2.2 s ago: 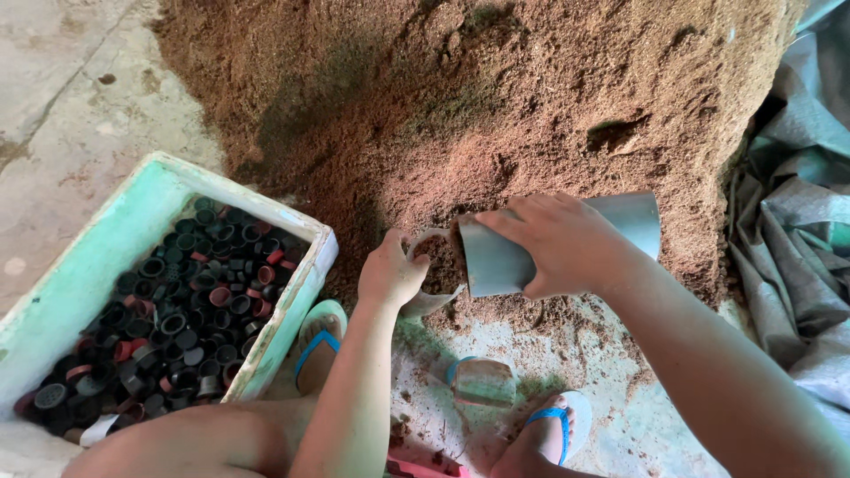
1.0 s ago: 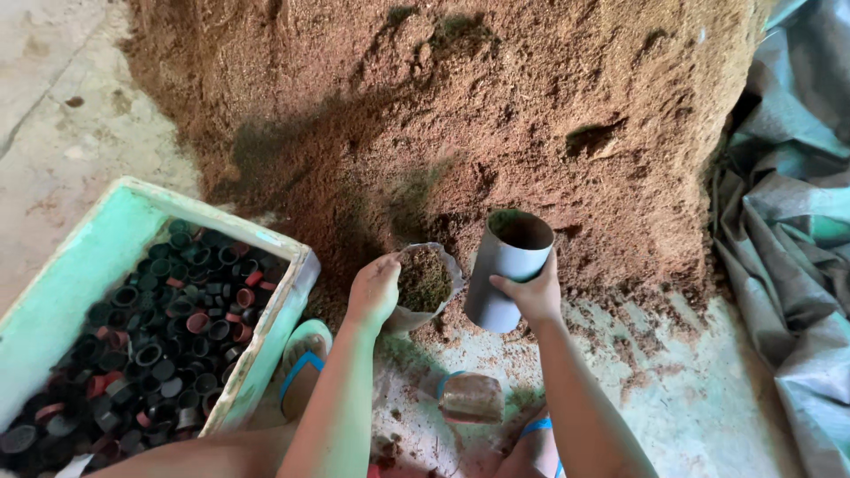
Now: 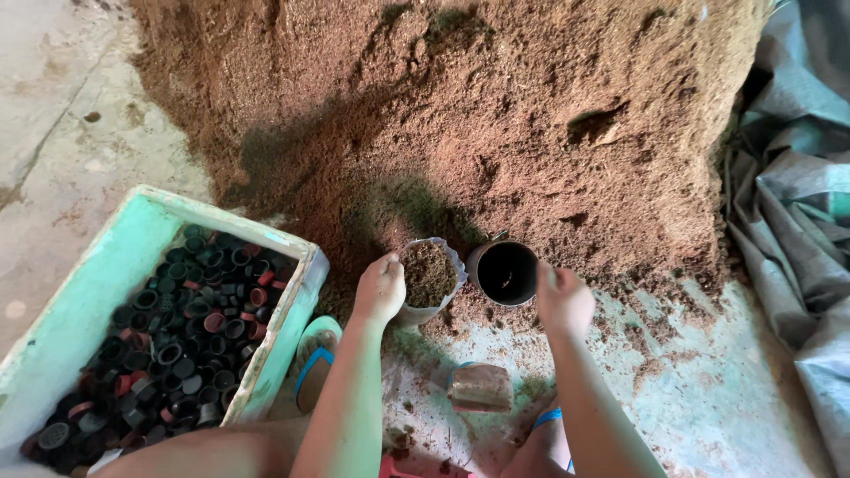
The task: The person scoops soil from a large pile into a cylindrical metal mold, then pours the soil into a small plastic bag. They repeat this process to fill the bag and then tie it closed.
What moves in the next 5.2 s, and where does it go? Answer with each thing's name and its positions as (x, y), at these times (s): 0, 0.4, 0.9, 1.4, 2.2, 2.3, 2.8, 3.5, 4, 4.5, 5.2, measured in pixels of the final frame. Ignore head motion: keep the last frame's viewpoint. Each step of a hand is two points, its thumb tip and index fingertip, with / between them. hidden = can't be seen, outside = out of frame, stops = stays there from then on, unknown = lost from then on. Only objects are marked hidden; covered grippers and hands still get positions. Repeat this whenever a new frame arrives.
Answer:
left hand: (394, 259)/(394, 251) (395, 261)/(395, 256) (401, 261)/(400, 257) (401, 273)/(378, 253) (403, 275)/(374, 257) (407, 273)/(378, 252) (389, 257)/(391, 271) (400, 254)/(396, 251) (381, 256)/(384, 278) (402, 257)/(395, 256) (414, 268)/(380, 238)
right hand: (537, 266)/(541, 276) (465, 267)/(487, 286) (458, 286)/(459, 298) (447, 278)/(466, 298) (453, 271)/(477, 304) (443, 280)/(466, 321) (450, 292)/(447, 304) (433, 292)/(442, 321) (465, 276)/(458, 293) (426, 293)/(441, 331) (449, 282)/(467, 316)

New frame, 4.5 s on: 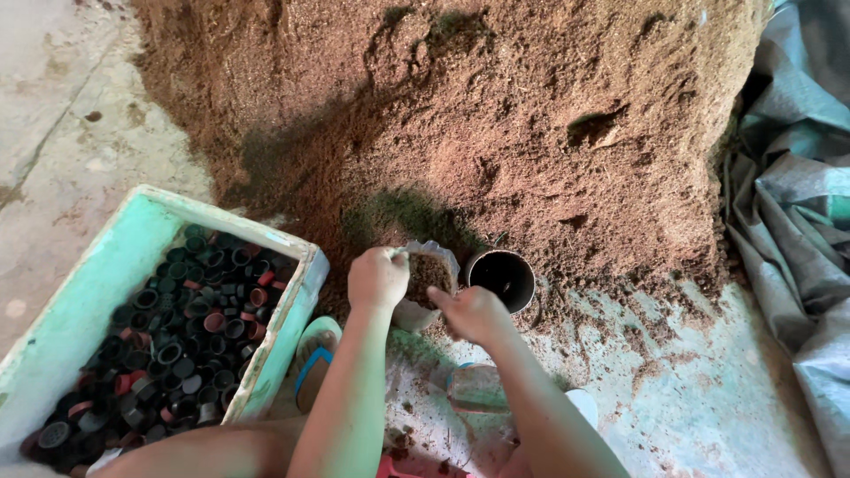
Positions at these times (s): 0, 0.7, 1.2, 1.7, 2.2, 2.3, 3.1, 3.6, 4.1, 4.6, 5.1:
clear plastic bag of soil: (425, 283) (420, 283) (420, 284) (420, 289) (423, 293) (426, 293) (432, 298) (423, 299) (413, 297) (421, 298) (422, 296)
left hand: (405, 258)/(398, 257) (417, 270)/(383, 239) (379, 259)/(384, 281) (384, 286)/(410, 267) (406, 320)/(397, 284) (414, 321)/(412, 274) (425, 290)/(418, 266) (410, 285)/(402, 291) (412, 280)/(404, 282) (424, 292)/(422, 274) (419, 287)/(419, 285)
right hand: (429, 295)/(443, 332) (452, 284)/(469, 318) (460, 288)/(455, 301) (460, 312)/(436, 271) (461, 291)/(461, 292) (460, 294)/(460, 293) (455, 302)/(461, 282) (420, 315)/(440, 253) (420, 288)/(417, 276) (429, 276)/(438, 283) (418, 303)/(415, 267)

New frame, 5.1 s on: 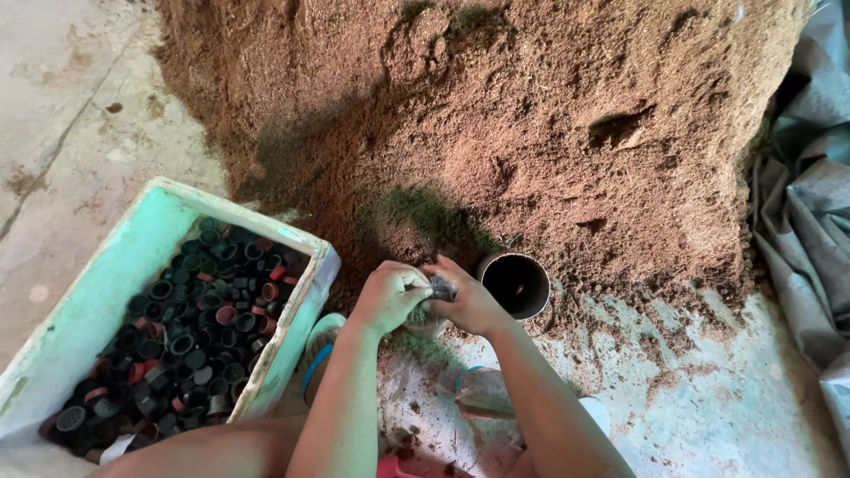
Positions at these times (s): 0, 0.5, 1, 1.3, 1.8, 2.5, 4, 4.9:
clear plastic bag of soil: (430, 297) (416, 295) (432, 289) (435, 270) (427, 292) (431, 292) (418, 284) (440, 271)
left hand: (428, 288)/(428, 286) (423, 328)/(402, 256) (428, 284)/(431, 273) (430, 253)/(430, 248) (419, 273)/(417, 262) (424, 287)/(425, 257) (432, 294)/(413, 250) (434, 247)/(438, 239)
right hand: (426, 305)/(424, 268) (427, 288)/(424, 279) (438, 280)/(440, 278) (445, 253)/(442, 252) (431, 276)/(435, 260) (448, 282)/(438, 268) (427, 286)/(421, 268) (446, 249)/(445, 233)

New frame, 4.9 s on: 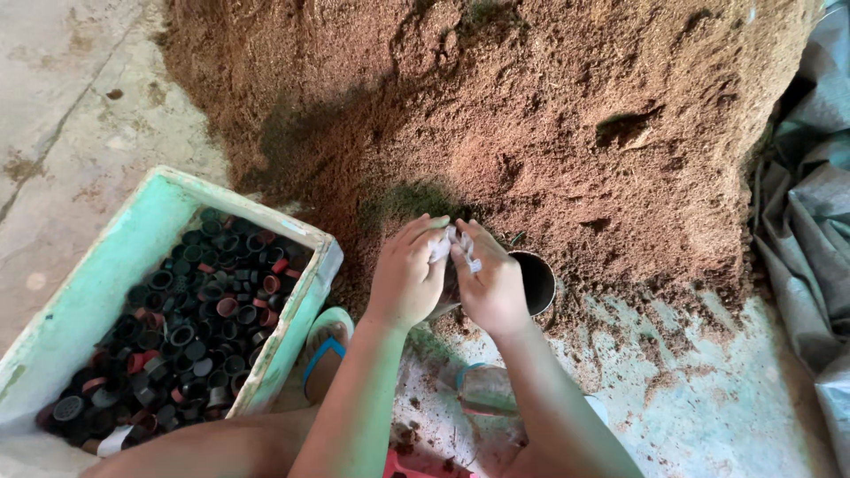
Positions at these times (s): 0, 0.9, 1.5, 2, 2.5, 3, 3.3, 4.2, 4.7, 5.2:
clear plastic bag of soil: (448, 268) (441, 290) (447, 286) (439, 284) (463, 278) (449, 286) (449, 286) (447, 291) (438, 294) (424, 292)
left hand: (442, 244)/(446, 236) (430, 278)/(430, 275) (433, 286)/(450, 263) (408, 284)/(404, 301) (456, 298)/(451, 229) (443, 292)/(437, 291) (450, 303)/(444, 257) (432, 286)/(431, 292) (420, 288)/(416, 297) (422, 289)/(418, 279)
right hand: (454, 246)/(453, 231) (455, 279)/(461, 283) (460, 274)/(484, 263) (476, 284)/(486, 298) (486, 282)/(488, 292) (449, 305)/(456, 259) (450, 300)/(462, 276) (474, 290)/(473, 286) (459, 297)/(464, 284) (425, 284)/(419, 272)

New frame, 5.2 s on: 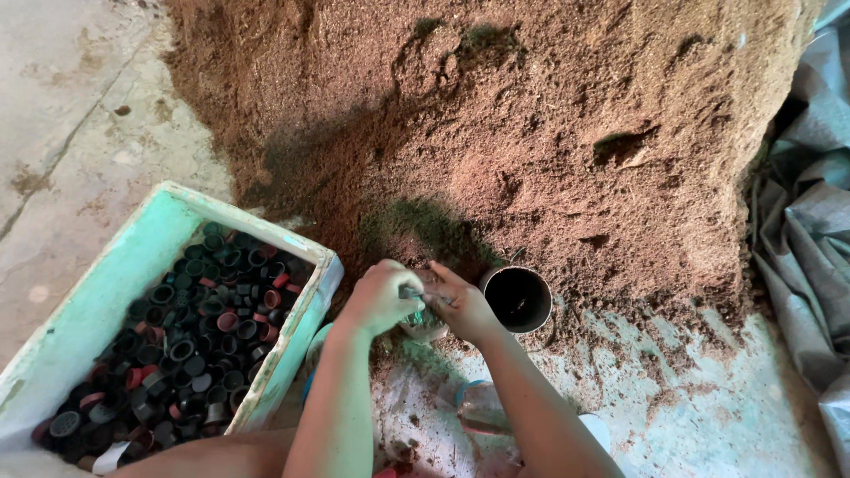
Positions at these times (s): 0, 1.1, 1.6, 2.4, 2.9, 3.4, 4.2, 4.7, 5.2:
clear plastic bag of soil: (424, 305) (433, 295) (442, 285) (437, 301) (438, 304) (446, 300) (448, 303) (453, 297) (444, 311)
left hand: (422, 303)/(418, 293) (446, 304)/(426, 264) (441, 296)/(431, 253) (427, 288)/(430, 273) (440, 293)/(434, 270) (437, 299)/(436, 271) (442, 314)/(448, 292) (451, 322)/(445, 319) (456, 332)/(439, 303)
right hand: (425, 298)/(420, 286) (445, 289)/(444, 285) (459, 280)/(451, 266) (448, 289)/(447, 286) (456, 304)/(459, 292) (457, 282)/(462, 263) (457, 299)/(481, 295) (480, 290)/(486, 297) (443, 296)/(459, 275)

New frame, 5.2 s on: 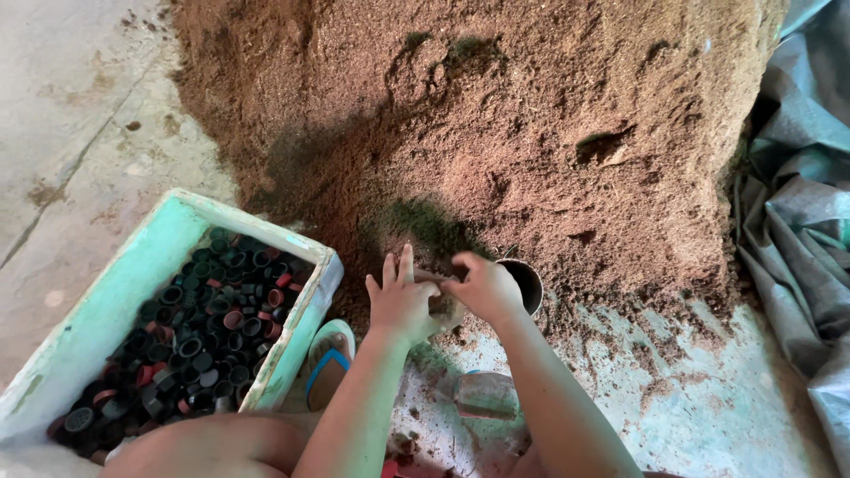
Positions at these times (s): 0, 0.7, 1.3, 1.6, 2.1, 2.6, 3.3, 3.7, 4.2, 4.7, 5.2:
left hand: (451, 321)/(435, 294) (405, 292)/(397, 300) (411, 293)/(413, 292) (406, 294)/(411, 295) (415, 304)/(427, 297) (430, 301)/(429, 307) (428, 302)/(432, 285) (420, 305)/(427, 278) (438, 301)/(427, 311) (428, 294)/(427, 293) (431, 293)/(437, 275)
right hand: (439, 287)/(453, 269) (461, 299)/(455, 288) (444, 331)/(456, 277) (418, 336)/(442, 278) (426, 336)/(442, 274) (417, 324)/(426, 284) (428, 329)/(432, 289) (413, 323)/(426, 278) (422, 316)/(434, 271) (417, 325)/(431, 281) (424, 309)/(424, 298)

